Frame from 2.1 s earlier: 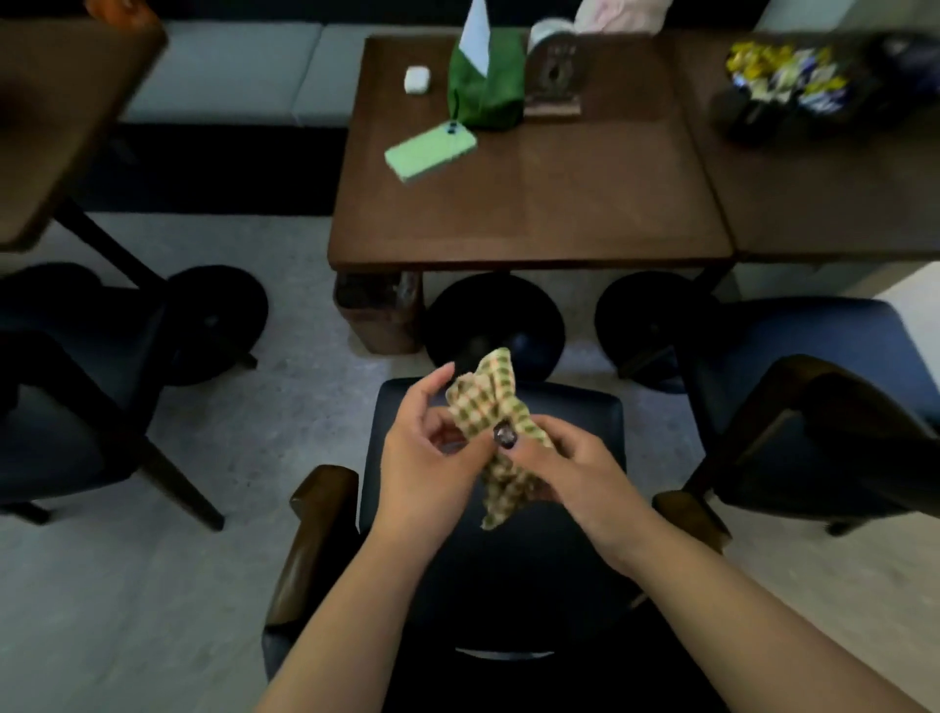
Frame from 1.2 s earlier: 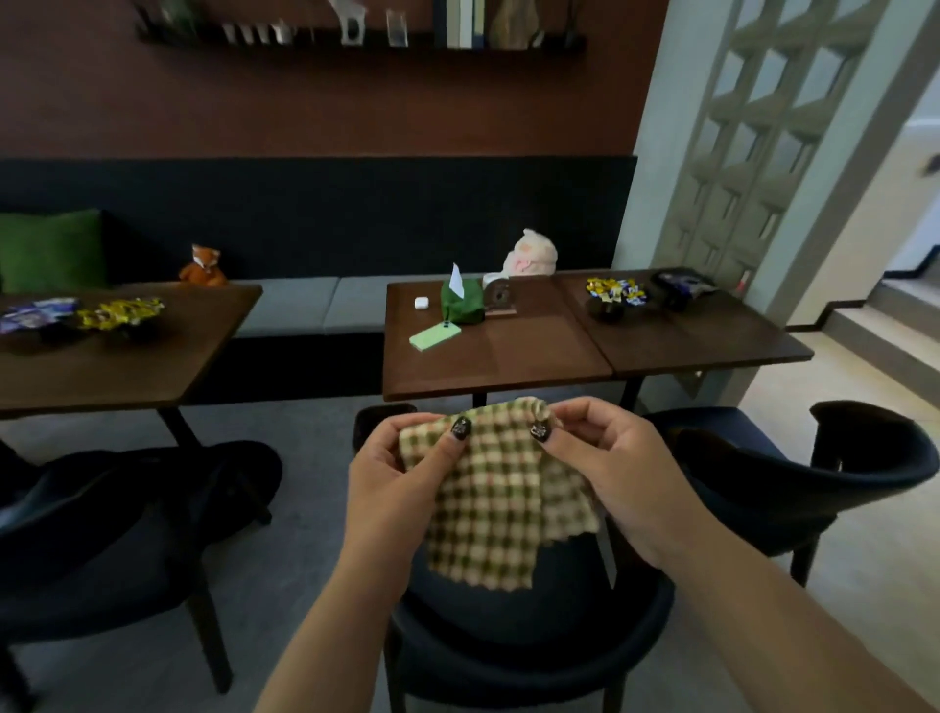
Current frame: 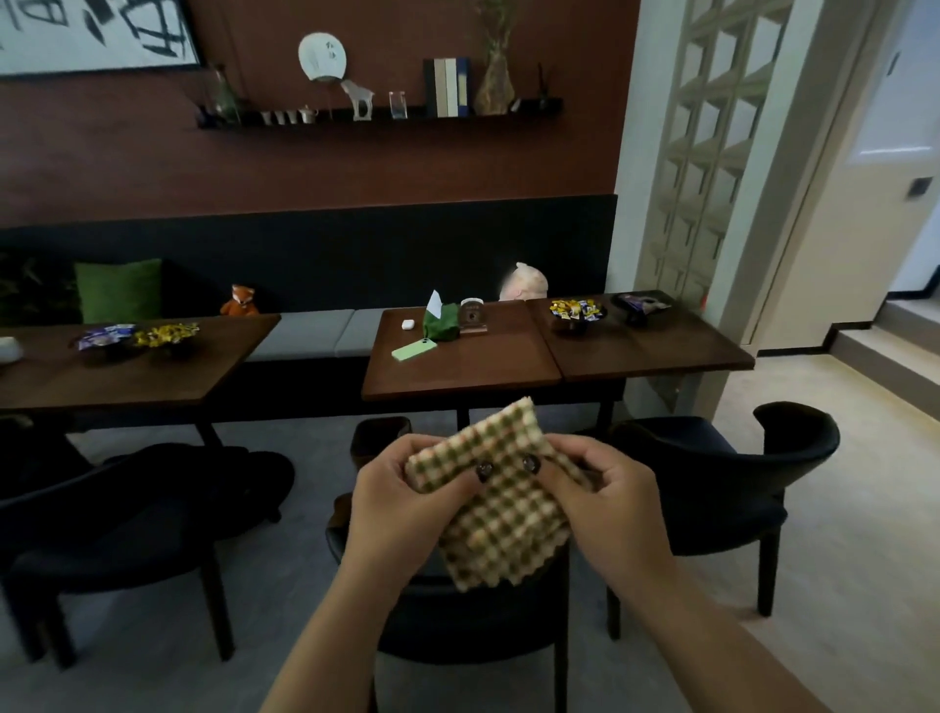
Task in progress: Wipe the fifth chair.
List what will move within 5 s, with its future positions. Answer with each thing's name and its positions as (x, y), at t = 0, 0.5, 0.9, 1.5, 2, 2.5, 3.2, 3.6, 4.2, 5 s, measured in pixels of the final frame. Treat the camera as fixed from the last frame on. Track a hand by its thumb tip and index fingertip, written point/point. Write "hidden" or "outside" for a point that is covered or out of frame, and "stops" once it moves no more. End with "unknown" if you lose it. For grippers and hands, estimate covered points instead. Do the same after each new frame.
checkered cloth: (496, 495) (426, 529) (399, 583) (433, 613) (435, 617) (448, 574) (458, 519) (457, 503) (444, 406) (331, 405)
black chair with wooden armrests: (463, 610) (463, 610) (463, 580) (466, 634) (467, 648) (475, 608) (477, 555) (476, 539) (484, 513) (484, 513)
left hand: (486, 474)/(464, 452) (400, 495)/(407, 499) (414, 554)/(405, 553) (435, 592)/(425, 606) (435, 594)/(427, 606) (444, 553)/(438, 566) (450, 503)/(446, 514) (456, 481)/(451, 488) (433, 384)/(434, 376) (309, 419)/(298, 413)
right hand: (531, 462)/(530, 444) (469, 509)/(464, 498) (446, 564)/(453, 574) (454, 586)/(470, 599) (454, 588)/(473, 607) (465, 550)/(488, 571) (468, 497)/(490, 512) (473, 496)/(488, 506) (455, 391)/(454, 379) (348, 366)/(334, 363)

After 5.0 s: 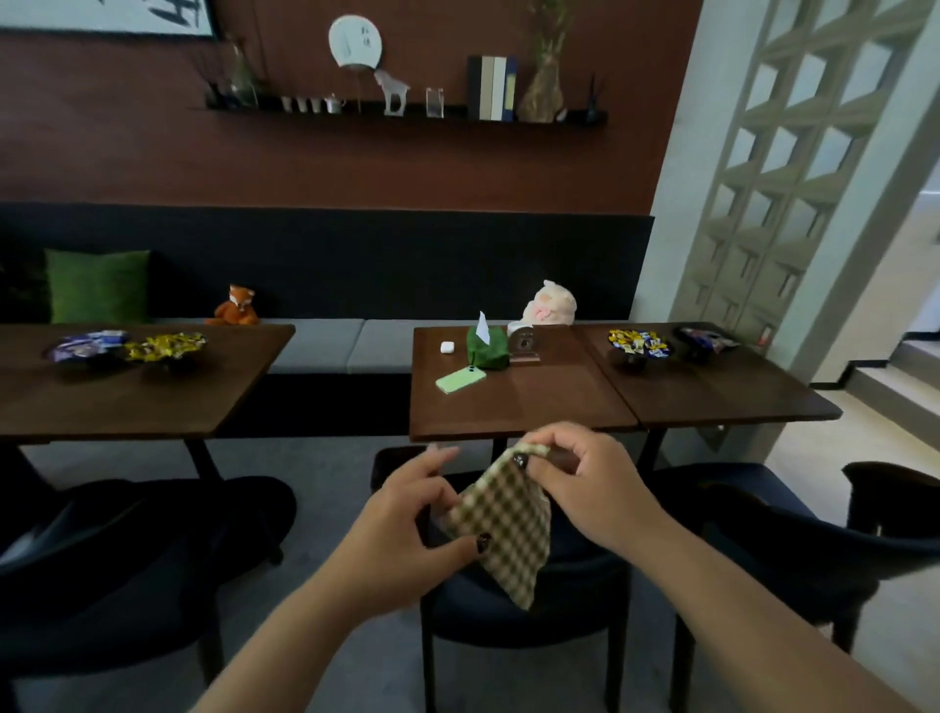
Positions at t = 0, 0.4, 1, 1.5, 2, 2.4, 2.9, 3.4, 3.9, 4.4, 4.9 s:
checkered cloth: (510, 522) (400, 656) outside outside (7, 613) (125, 454) (122, 511) (125, 499) (154, 515) (151, 518) (174, 496)
left hand: (476, 542)/(458, 531) (343, 626)/(348, 617) outside outside outside (18, 498)/(22, 505) (98, 538)/(103, 543) (147, 544)/(150, 551) (144, 554)/(150, 571) (138, 566)/(146, 579) (140, 562)/(147, 578)
right hand: (525, 458)/(512, 456) (457, 519)/(444, 502) outside outside (45, 587)/(22, 579) (136, 456)/(128, 449) (112, 516)/(135, 499) (112, 510)/(137, 488) (145, 505)/(160, 511) (150, 509)/(163, 512) (168, 494)/(195, 486)

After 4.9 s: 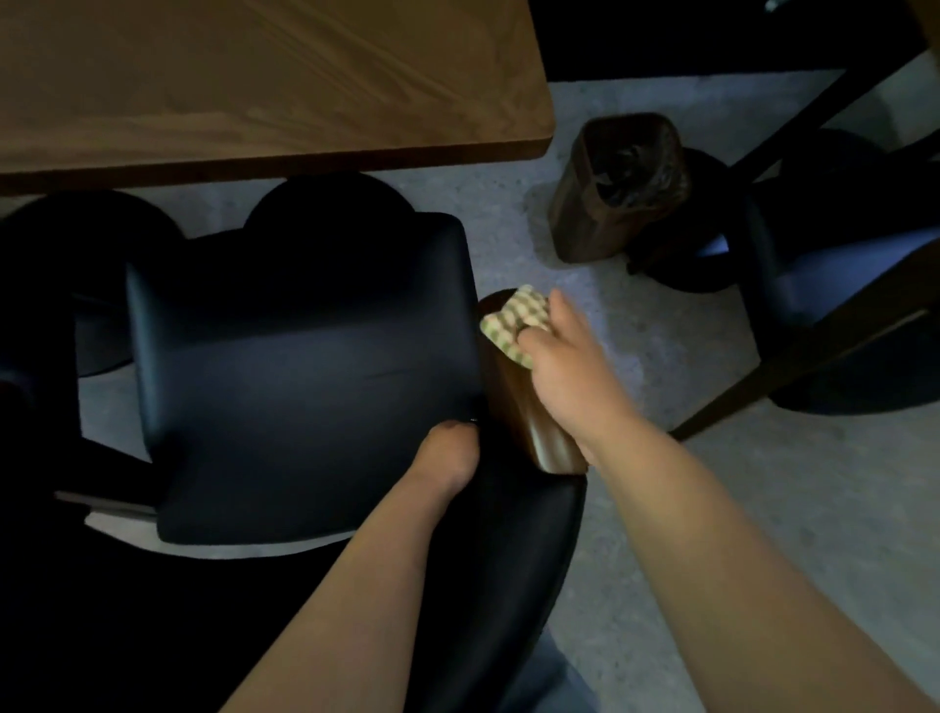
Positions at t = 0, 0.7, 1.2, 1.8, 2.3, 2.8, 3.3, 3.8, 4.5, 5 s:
checkered cloth: (517, 322) (529, 469) (535, 550) outside outside outside outside outside outside outside
left hand: (463, 427)/(470, 439) (462, 507)/(470, 503) (262, 705)/(272, 680) outside/(17, 671) outside outside outside outside outside outside
right hand: (525, 327)/(537, 290) (547, 487)/(515, 465) (511, 596)/(494, 553) outside outside outside outside outside outside outside

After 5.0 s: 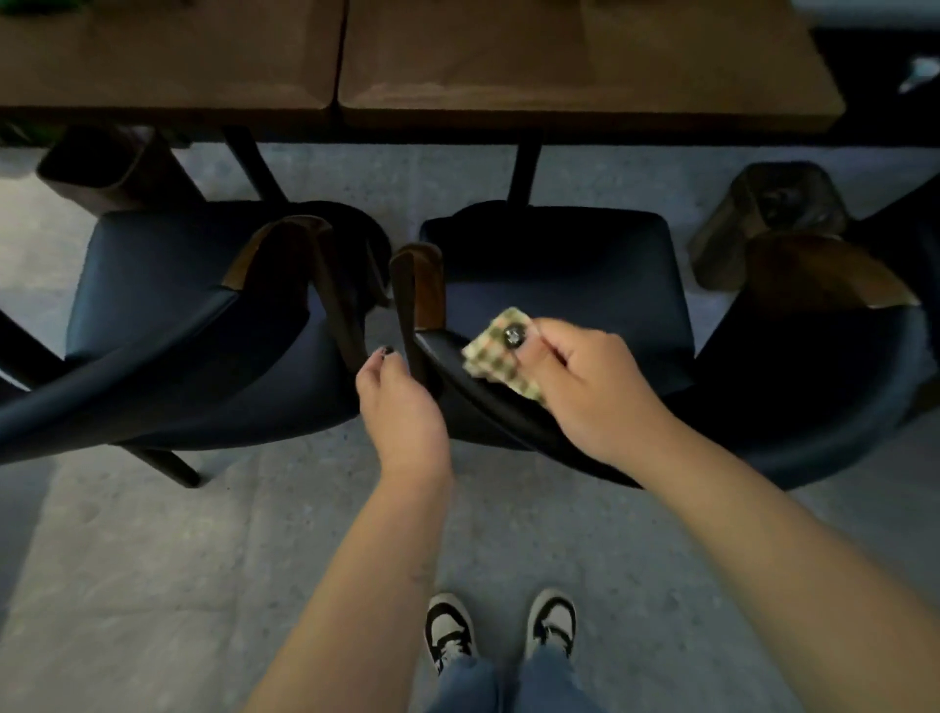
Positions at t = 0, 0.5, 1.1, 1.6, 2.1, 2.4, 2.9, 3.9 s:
checkered cloth: (499, 354) (478, 358) (461, 348) (478, 335) (511, 365) (510, 373) (522, 387) (540, 383)
left hand: (394, 359)/(399, 348) (416, 280)/(424, 300) (408, 271)/(432, 310) (408, 272)/(435, 313) (409, 269)/(437, 310) (410, 269)/(437, 308) (409, 270)/(436, 313) (408, 274)/(422, 315)
right hand: (516, 335)/(518, 373) (492, 348)/(497, 368) (467, 350)/(465, 364) (497, 344)/(466, 329) (511, 360)/(506, 378) (517, 364)/(512, 379) (508, 352)/(510, 367) (550, 374)/(548, 379)

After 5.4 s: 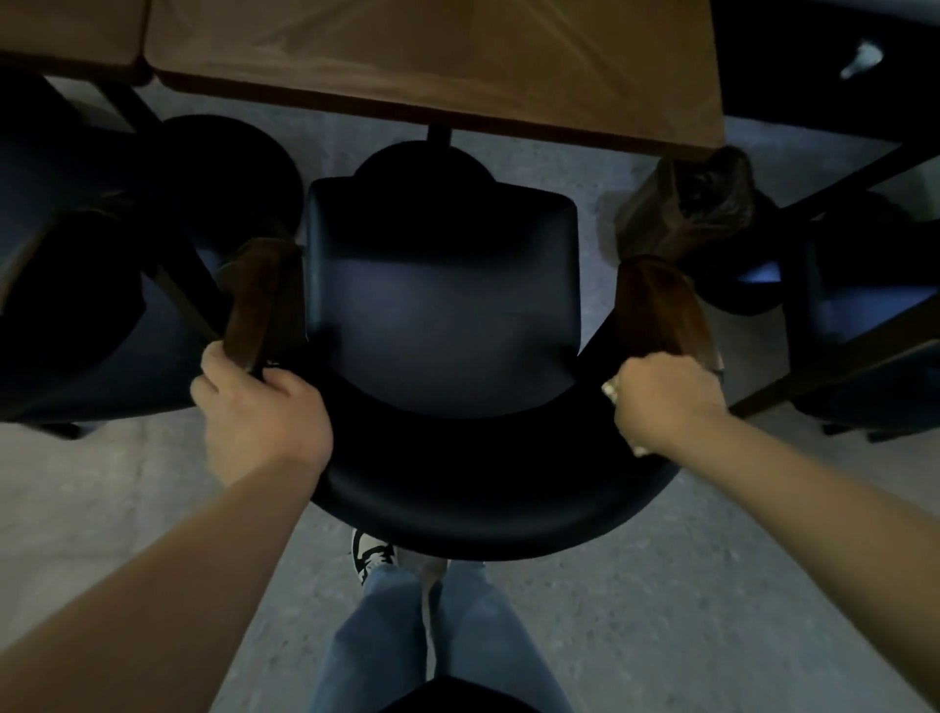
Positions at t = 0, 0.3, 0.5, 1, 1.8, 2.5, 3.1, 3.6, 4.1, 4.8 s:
checkered cloth: (617, 400) (455, 468) (339, 400) (536, 435) (593, 381) (395, 405) (402, 423) (429, 425) (455, 437) (481, 432)
right hand: (633, 402)/(633, 408) (453, 458)/(472, 460) (349, 397)/(352, 413) (551, 437)/(540, 418) (567, 378)/(576, 373) (369, 382)/(369, 396) (384, 389)/(402, 410) (427, 406)/(432, 410) (445, 422)/(452, 410) (473, 418)/(487, 409)

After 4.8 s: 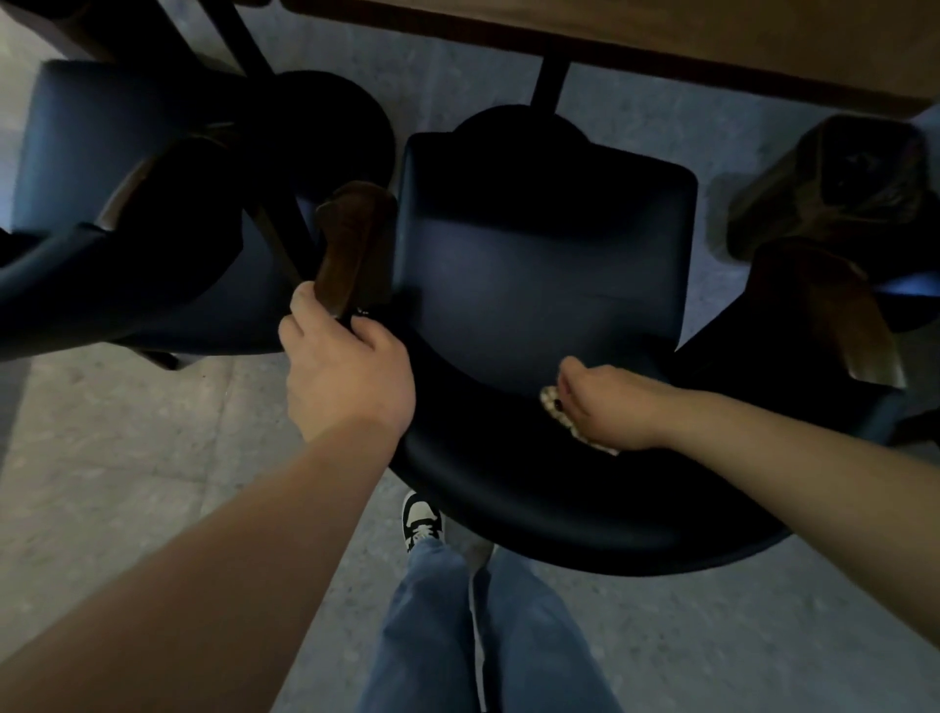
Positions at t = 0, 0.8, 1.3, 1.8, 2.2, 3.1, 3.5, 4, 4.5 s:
checkered cloth: (567, 420) (597, 402) (520, 403) (648, 429) (480, 366) (471, 366) (685, 399) (470, 429) (444, 397)
left hand: (351, 314)/(312, 282) (353, 316)/(309, 284) (353, 316)/(312, 284) (355, 314)/(314, 285) (354, 313)/(315, 282) (351, 313)/(313, 282) (350, 315)/(308, 283) (346, 310)/(304, 277) (384, 331)/(356, 264)
right hand: (560, 403)/(577, 396) (592, 402)/(610, 388) (521, 407)/(535, 400) (633, 406)/(638, 407) (454, 361)/(471, 361) (457, 364)/(462, 374) (658, 376)/(668, 371) (473, 384)/(456, 413) (428, 391)/(433, 375)

